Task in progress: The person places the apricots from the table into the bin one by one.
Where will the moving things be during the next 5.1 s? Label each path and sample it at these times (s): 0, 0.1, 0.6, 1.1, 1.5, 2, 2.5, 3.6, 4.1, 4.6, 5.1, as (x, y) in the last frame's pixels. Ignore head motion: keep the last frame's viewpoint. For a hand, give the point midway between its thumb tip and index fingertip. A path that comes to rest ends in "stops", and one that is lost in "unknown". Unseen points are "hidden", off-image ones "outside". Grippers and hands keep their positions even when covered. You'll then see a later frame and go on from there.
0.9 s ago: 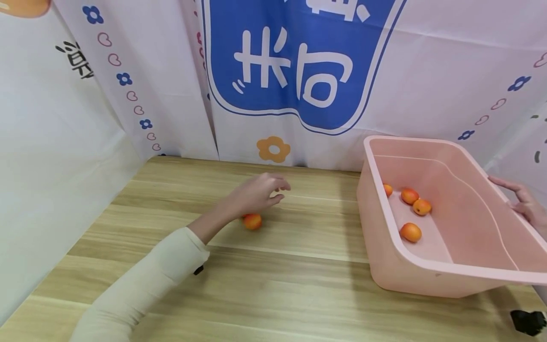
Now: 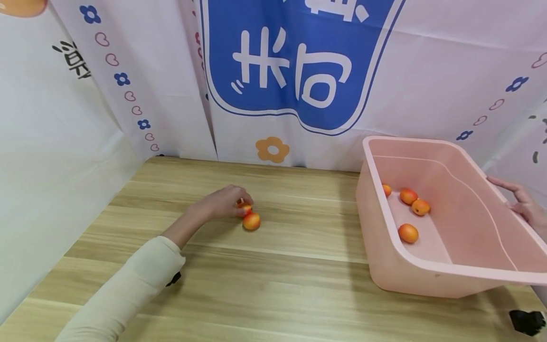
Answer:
orange-red apricot: (244, 206) (245, 206) (258, 187) (303, 170) (337, 158) (374, 153) (410, 161) (437, 167) (435, 181) (428, 191) (390, 205)
left hand: (243, 209) (243, 209) (256, 188) (298, 168) (332, 155) (370, 148) (405, 157) (433, 163) (427, 176) (420, 182) (423, 178)

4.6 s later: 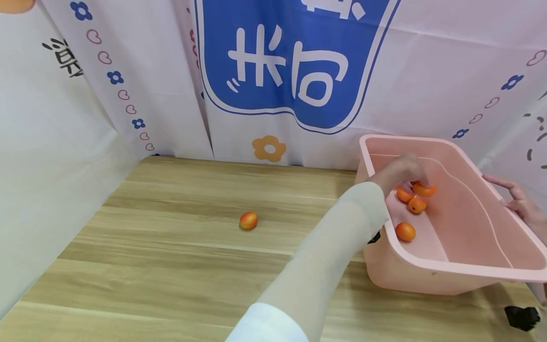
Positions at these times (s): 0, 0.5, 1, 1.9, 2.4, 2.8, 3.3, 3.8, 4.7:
orange-red apricot: (424, 189) (387, 203) hidden hidden hidden hidden hidden hidden hidden
orange-red apricot: (249, 220) (249, 220) (249, 220) (249, 220) (249, 220) (249, 220) (250, 222) (264, 214) (322, 183)
left hand: (416, 180) (419, 177) (426, 162) (310, 169) (266, 198) (252, 211) (248, 219) (261, 210) (316, 179)

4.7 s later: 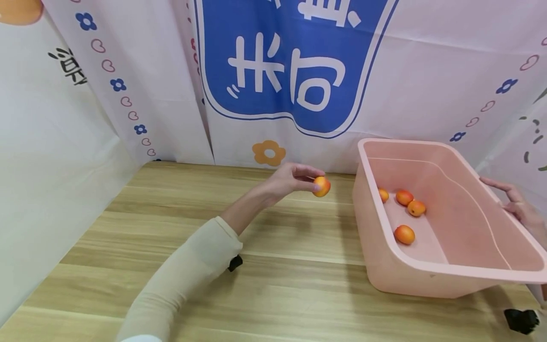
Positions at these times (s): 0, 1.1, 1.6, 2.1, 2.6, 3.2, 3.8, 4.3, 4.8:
orange-red apricot: (320, 186) (397, 167) (428, 168) (447, 176) (441, 180) (435, 188) (425, 194) (400, 210) (400, 210)
left hand: (315, 182) (391, 161) (421, 161) (440, 169) (437, 175) (433, 183) (420, 188) unknown

